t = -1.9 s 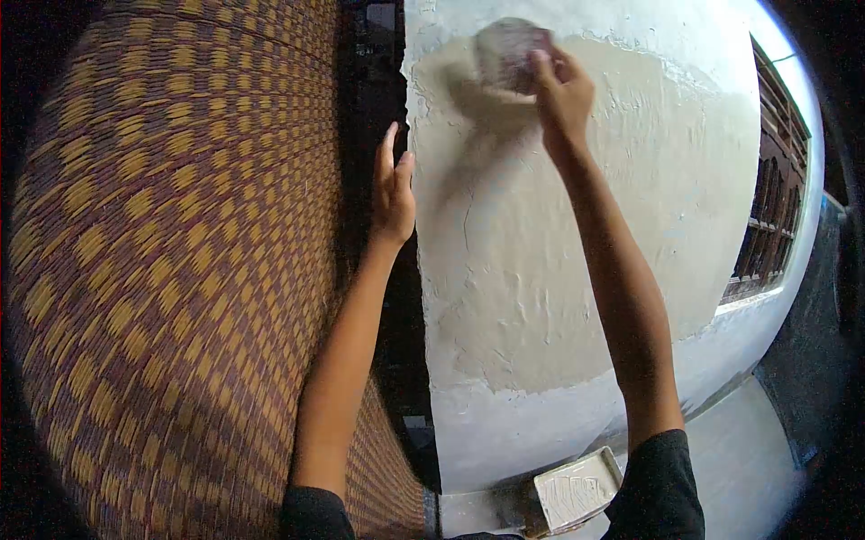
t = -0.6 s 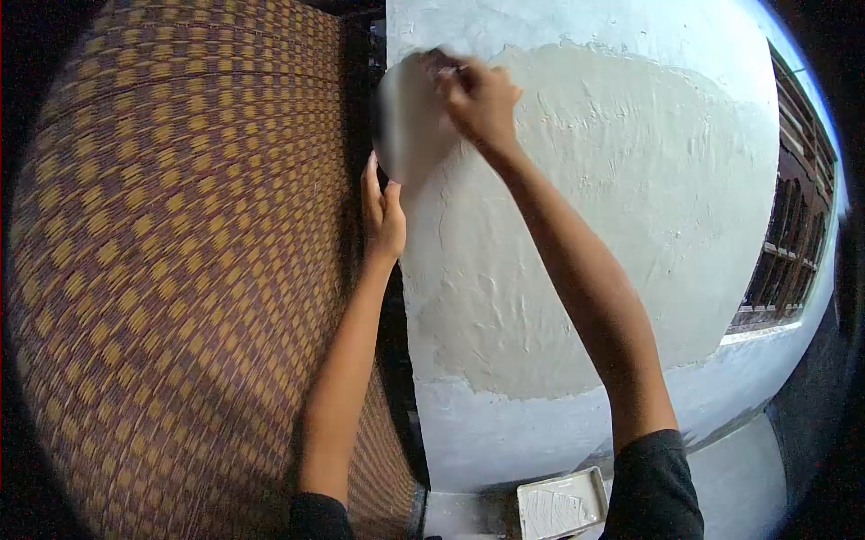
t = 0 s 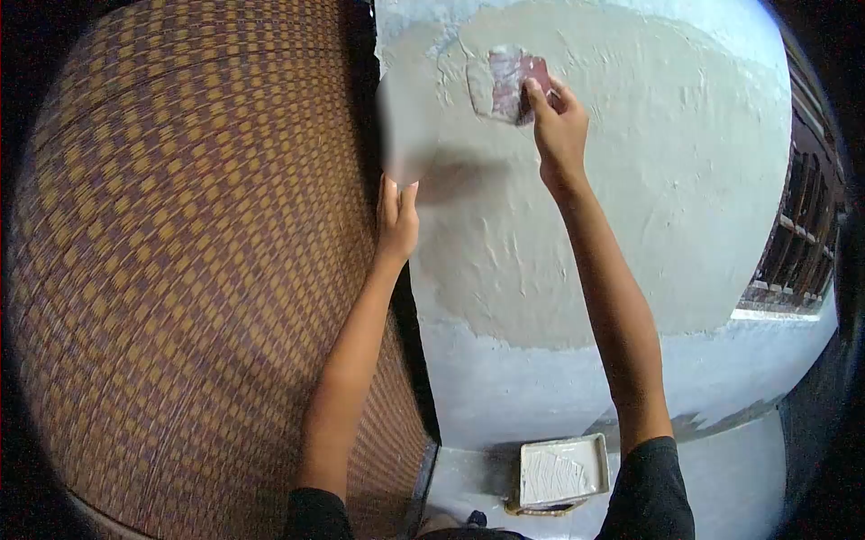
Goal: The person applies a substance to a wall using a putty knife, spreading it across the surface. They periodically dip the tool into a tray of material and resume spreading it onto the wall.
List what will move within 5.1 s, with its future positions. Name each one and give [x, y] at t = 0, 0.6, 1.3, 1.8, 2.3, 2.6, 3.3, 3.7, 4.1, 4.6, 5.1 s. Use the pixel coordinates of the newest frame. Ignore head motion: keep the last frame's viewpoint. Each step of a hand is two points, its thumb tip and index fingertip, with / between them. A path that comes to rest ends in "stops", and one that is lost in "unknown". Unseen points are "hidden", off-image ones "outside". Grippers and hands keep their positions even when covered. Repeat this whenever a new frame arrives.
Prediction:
reddish plastic putty knife: [510, 85] [556, 310] [585, 455] [572, 453] [564, 491] [563, 492] [562, 489] [580, 483] [599, 469] [622, 367] [576, 219]
left hand: [410, 179]/[397, 154] [492, 333]/[484, 310] unknown
right hand: [531, 82]/[535, 79] [571, 307]/[570, 298] [591, 450]/[590, 448] [580, 459]/[575, 453] [574, 491]/[566, 488] [574, 492]/[566, 489] [566, 487]/[559, 482] [580, 478]/[575, 476] [603, 460]/[596, 460] [637, 373]/[626, 356] [606, 238]/[592, 235]

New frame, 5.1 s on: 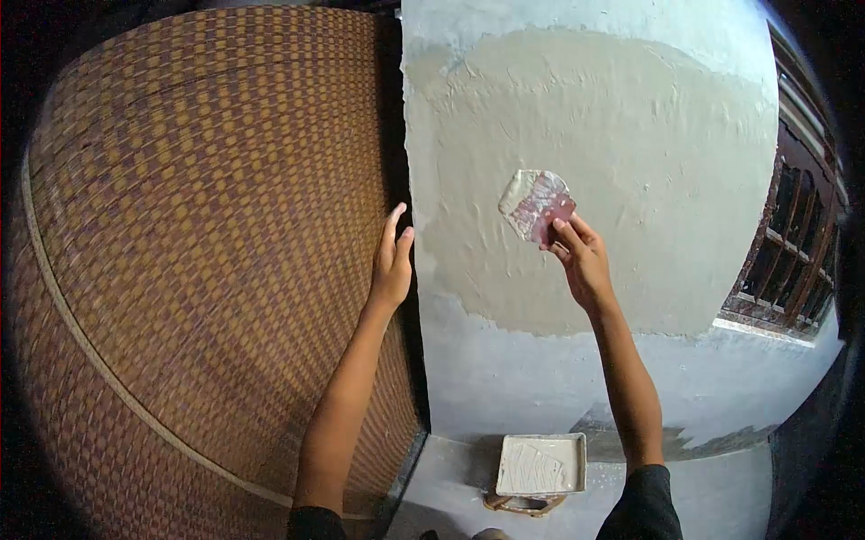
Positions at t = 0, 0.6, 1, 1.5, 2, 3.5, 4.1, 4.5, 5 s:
reddish plastic putty knife: [538, 207] [474, 90] [433, 60] [448, 82] [456, 94] [506, 42] [496, 58] [502, 53] [512, 54]
left hand: [408, 228]/[404, 205] [403, 145]/[398, 127] [390, 111]/[390, 99] [398, 104]/[398, 89] [395, 102]/[395, 86] [399, 109]/[397, 91] [403, 112]/[401, 95] unknown
right hand: [561, 222]/[551, 219] [489, 109]/[491, 93] [457, 79]/[436, 59] [470, 98]/[446, 84] [483, 111]/[457, 100] [512, 39]/[519, 32] [507, 53]/[513, 45] [512, 50]/[519, 42] [519, 51]/[528, 43]

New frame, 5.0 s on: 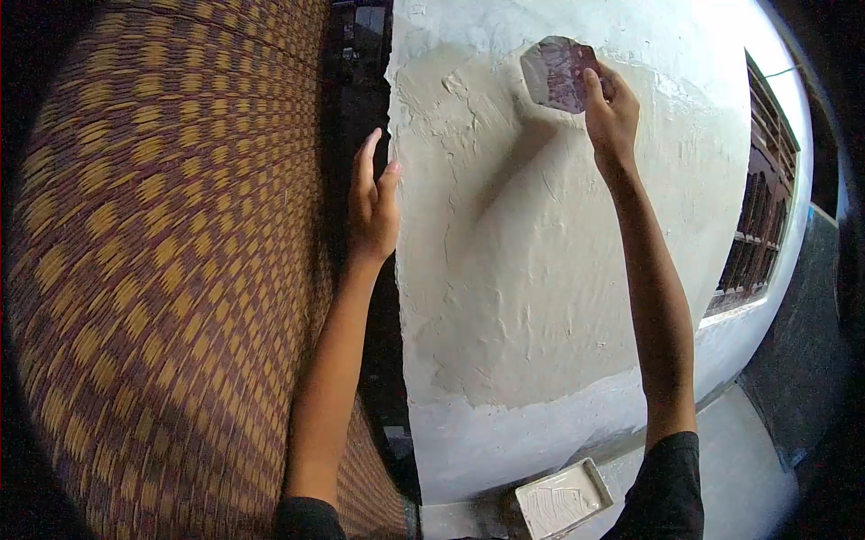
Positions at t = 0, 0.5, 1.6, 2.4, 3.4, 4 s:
reddish plastic putty knife: [558, 74] [493, 61] [545, 68] [517, 113] [568, 113] [648, 128]
right hand: [579, 73]/[579, 63] [524, 56]/[524, 45] [569, 73]/[565, 67] [564, 103]/[564, 93] [610, 114]/[610, 104] [667, 131]/[664, 125]

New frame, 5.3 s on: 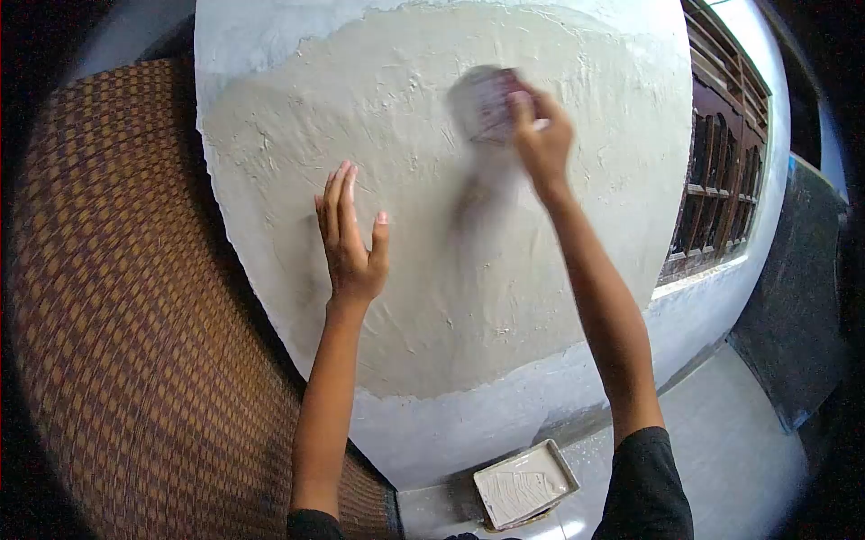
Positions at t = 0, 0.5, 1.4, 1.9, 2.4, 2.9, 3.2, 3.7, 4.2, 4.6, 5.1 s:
reddish plastic putty knife: [489, 104] [491, 131] [647, 181] [616, 315] [561, 447] [551, 479] [552, 484] [557, 492] [558, 490] [557, 487] [562, 483]
left hand: [379, 214]/[348, 169] [439, 219]/[410, 171] unknown
right hand: [523, 98]/[525, 88] [527, 123]/[530, 111] [658, 185]/[656, 181] [630, 316]/[625, 311] [569, 443]/[565, 442] [561, 480]/[555, 477] [567, 486]/[559, 483] [568, 489]/[560, 487] [565, 486]/[554, 485] [561, 485]/[551, 485] [561, 482]/[563, 483]

